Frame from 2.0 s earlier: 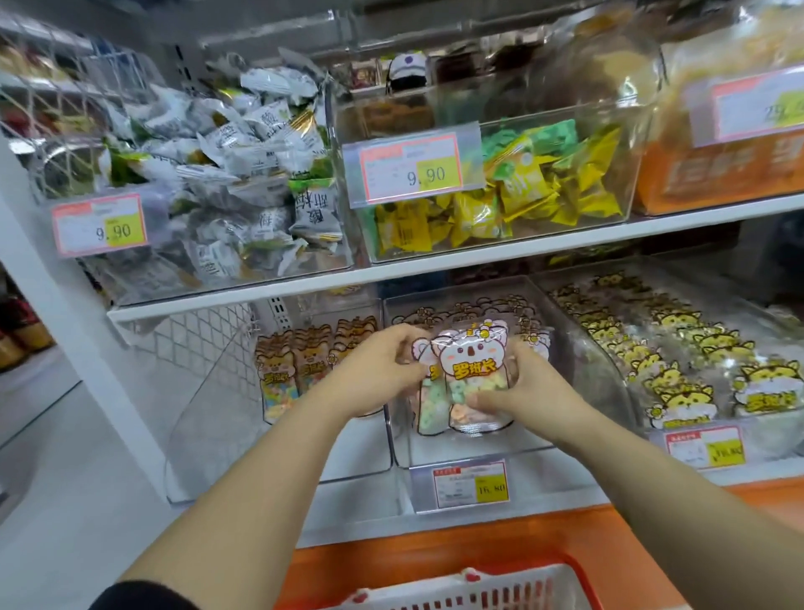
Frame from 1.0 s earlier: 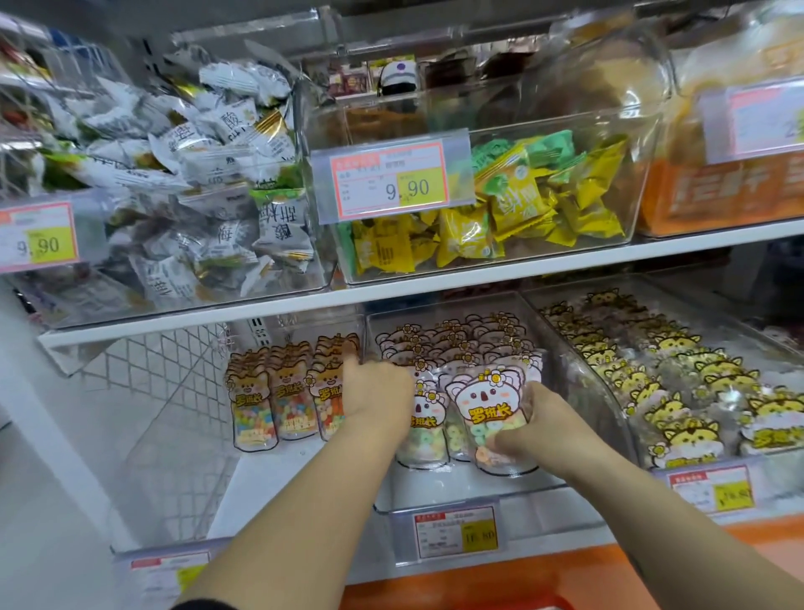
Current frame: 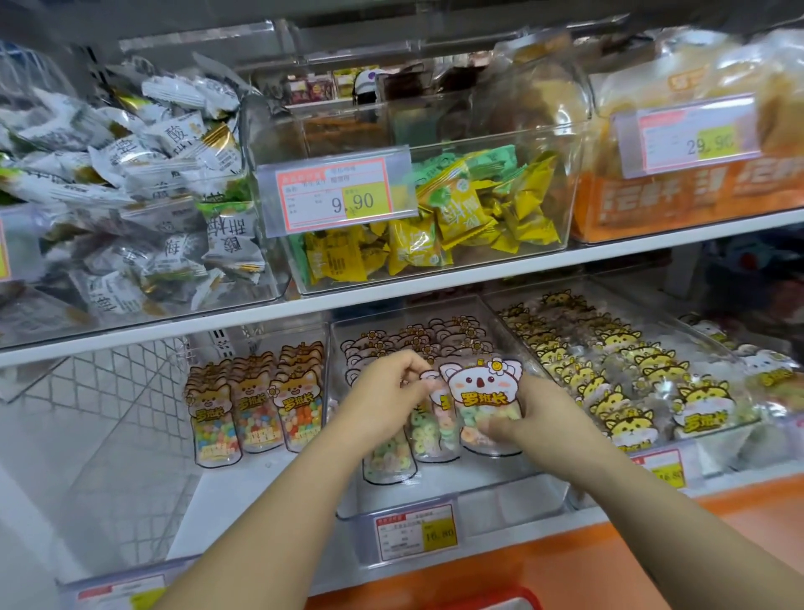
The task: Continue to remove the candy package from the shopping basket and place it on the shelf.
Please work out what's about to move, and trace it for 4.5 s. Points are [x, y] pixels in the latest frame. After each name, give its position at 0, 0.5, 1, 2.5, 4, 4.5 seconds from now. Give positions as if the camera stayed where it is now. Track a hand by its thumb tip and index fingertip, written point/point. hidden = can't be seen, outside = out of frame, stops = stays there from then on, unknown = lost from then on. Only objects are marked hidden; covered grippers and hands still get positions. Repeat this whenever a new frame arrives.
koala candy packet: [485, 405] [544, 370] [526, 375] [436, 428] stops
left hand: [437, 381]/[434, 384] [460, 398]/[457, 397] [431, 376]/[430, 337] [413, 457]/[422, 451] [424, 463]/[437, 441] outside
right hand: [485, 425]/[479, 400] [545, 388]/[538, 366] [527, 393]/[526, 381] [459, 470]/[430, 450] [472, 449]/[457, 450] outside

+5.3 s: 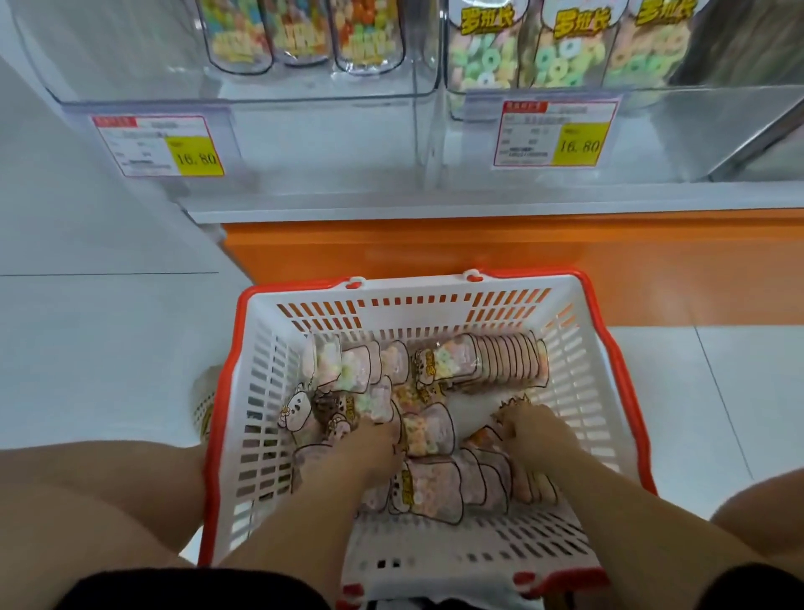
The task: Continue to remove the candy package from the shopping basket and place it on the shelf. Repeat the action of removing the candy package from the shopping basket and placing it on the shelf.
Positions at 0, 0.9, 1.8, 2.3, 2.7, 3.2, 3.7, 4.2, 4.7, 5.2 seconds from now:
orange fox candy packet: hidden [468, 317] [528, 348] [515, 353] [489, 258] outside [209, 20] outside stops
orange fox candy packet: hidden [455, 361] [488, 331] [576, 332] [573, 228] outside hidden hidden hidden [334, 37]
left hand: [395, 457]/[391, 443] [442, 345]/[446, 343] [459, 353]/[490, 329] [472, 344]/[457, 293] [466, 290]/[471, 231] [163, 3]/outside [133, 82]/[107, 5] [151, 90]/[125, 18] [133, 74]/outside [216, 35]/[233, 15]
right hand: [505, 439]/[512, 445] [519, 336]/[522, 350] [454, 393]/[464, 326] [504, 354]/[487, 324] [502, 255]/[535, 166] outside [241, 38]/outside [252, 20]/outside [244, 22]/outside outside

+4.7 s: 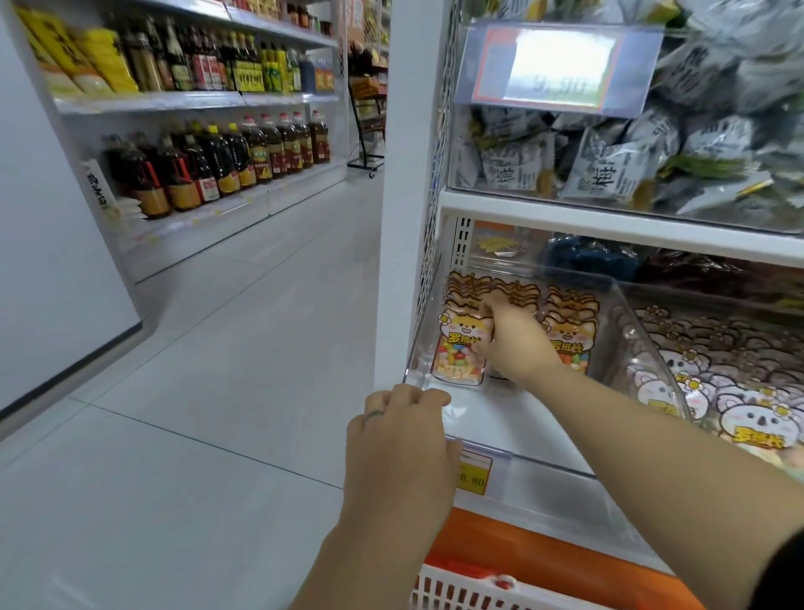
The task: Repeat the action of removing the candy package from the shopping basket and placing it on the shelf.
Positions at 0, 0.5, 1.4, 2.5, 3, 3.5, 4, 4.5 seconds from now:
orange fox candy packet: hidden [531, 370] [535, 359] [504, 345] stops
left hand: [458, 419]/[448, 369] [474, 372]/[483, 358] [467, 353]/[480, 298] [467, 345]/[478, 302] [468, 393]/[487, 380] [468, 393]/[476, 363] [464, 394]/[484, 371] [473, 401]/[493, 370]
right hand: [476, 352]/[481, 319] [558, 346]/[554, 345] [558, 340]/[555, 329] [529, 392]/[506, 356] [527, 384]/[509, 321] [538, 412]/[502, 368] [540, 411]/[513, 386] [514, 343]/[530, 288]

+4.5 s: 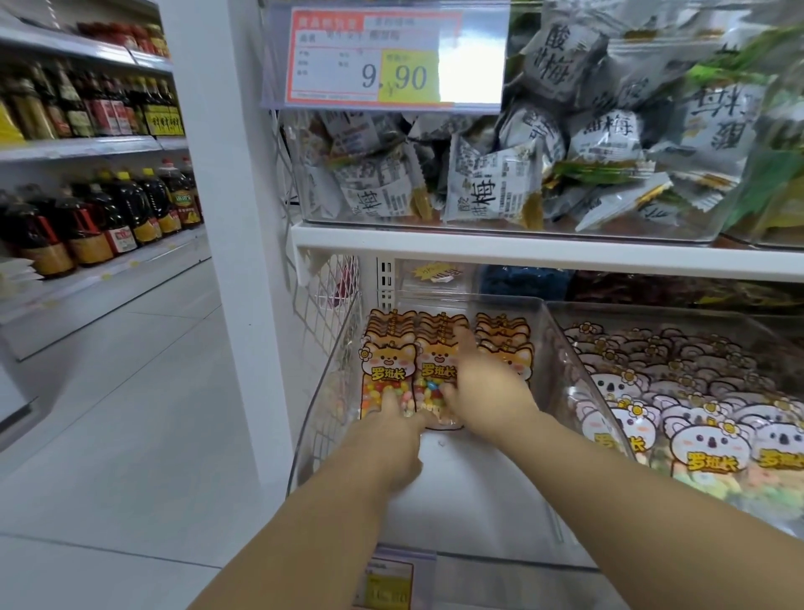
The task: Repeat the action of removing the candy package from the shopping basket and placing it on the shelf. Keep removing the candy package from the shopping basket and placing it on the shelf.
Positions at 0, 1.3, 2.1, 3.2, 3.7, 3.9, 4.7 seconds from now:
left hand: [411, 459]/[432, 416] [407, 454]/[430, 408] [401, 456]/[429, 409] [395, 450]/[437, 406] [464, 511]/[482, 459] outside outside
right hand: [448, 384]/[459, 319] [510, 377]/[509, 359] [493, 366]/[491, 358] [489, 472]/[477, 381] [553, 585]/[525, 505] outside outside

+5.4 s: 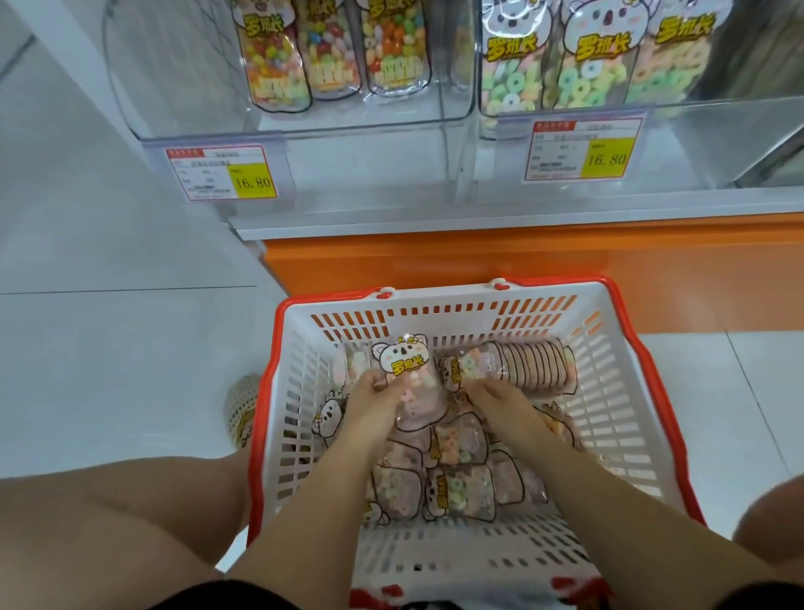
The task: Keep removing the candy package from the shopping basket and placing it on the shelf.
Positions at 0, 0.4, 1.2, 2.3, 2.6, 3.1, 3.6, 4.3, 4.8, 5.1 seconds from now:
koala candy packet: [410, 380] [392, 394] [427, 306] [529, 40] [502, 105] [516, 96] [504, 58] [506, 57] [522, 60] [522, 60]
koala candy packet: [457, 440] [452, 446] [493, 326] outside [594, 34] [612, 17] [662, 84] [669, 56] [686, 61] [686, 61]
left hand: [405, 373]/[399, 378] [385, 386]/[379, 387] [497, 326]/[441, 301] [603, 15]/outside [487, 63]/outside [491, 55]/[500, 33] [561, 115]/[569, 133] [554, 125]/[524, 142] [574, 140]/[595, 122] [436, 364]/[447, 363]
right hand: [461, 386]/[459, 395] [457, 428]/[478, 428] [485, 378]/[503, 351] [576, 52]/outside [526, 117]/[542, 69] [528, 100]/[554, 64] [735, 14]/outside [597, 126]/[609, 139] [635, 167]/[623, 162] [525, 368]/[519, 365]

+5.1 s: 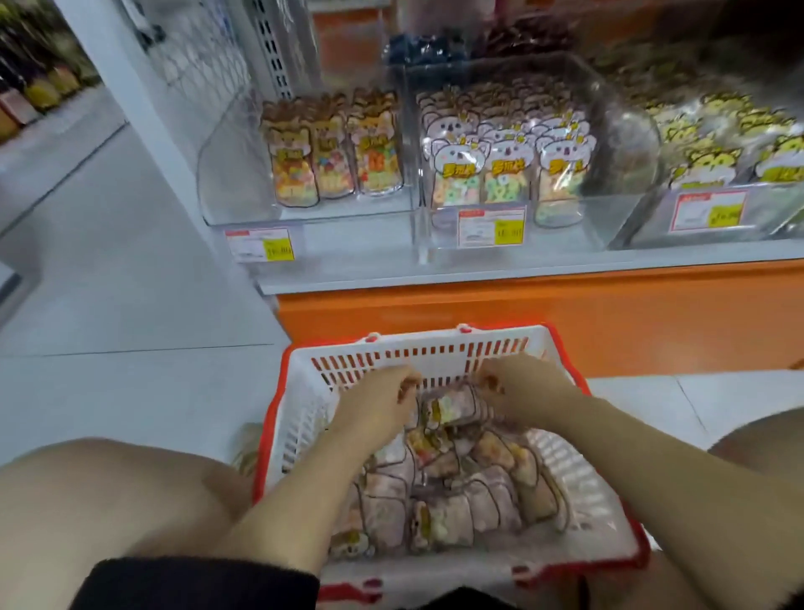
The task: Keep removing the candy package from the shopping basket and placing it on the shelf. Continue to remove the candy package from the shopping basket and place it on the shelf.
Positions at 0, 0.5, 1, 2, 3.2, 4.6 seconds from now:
orange fox candy packet: [500, 450] [483, 443] [487, 460] [425, 334] [365, 239] [279, 171]
left hand: [413, 389]/[422, 389] [378, 448]/[376, 423] [387, 457]/[383, 438] [408, 330]/[451, 338] [366, 249]/[372, 219] [262, 217]/[262, 171]
right hand: [483, 389]/[480, 389] [484, 438]/[486, 437] [486, 464]/[504, 476] [409, 420]/[402, 381] [372, 229]/[401, 189] [294, 208]/[309, 199]

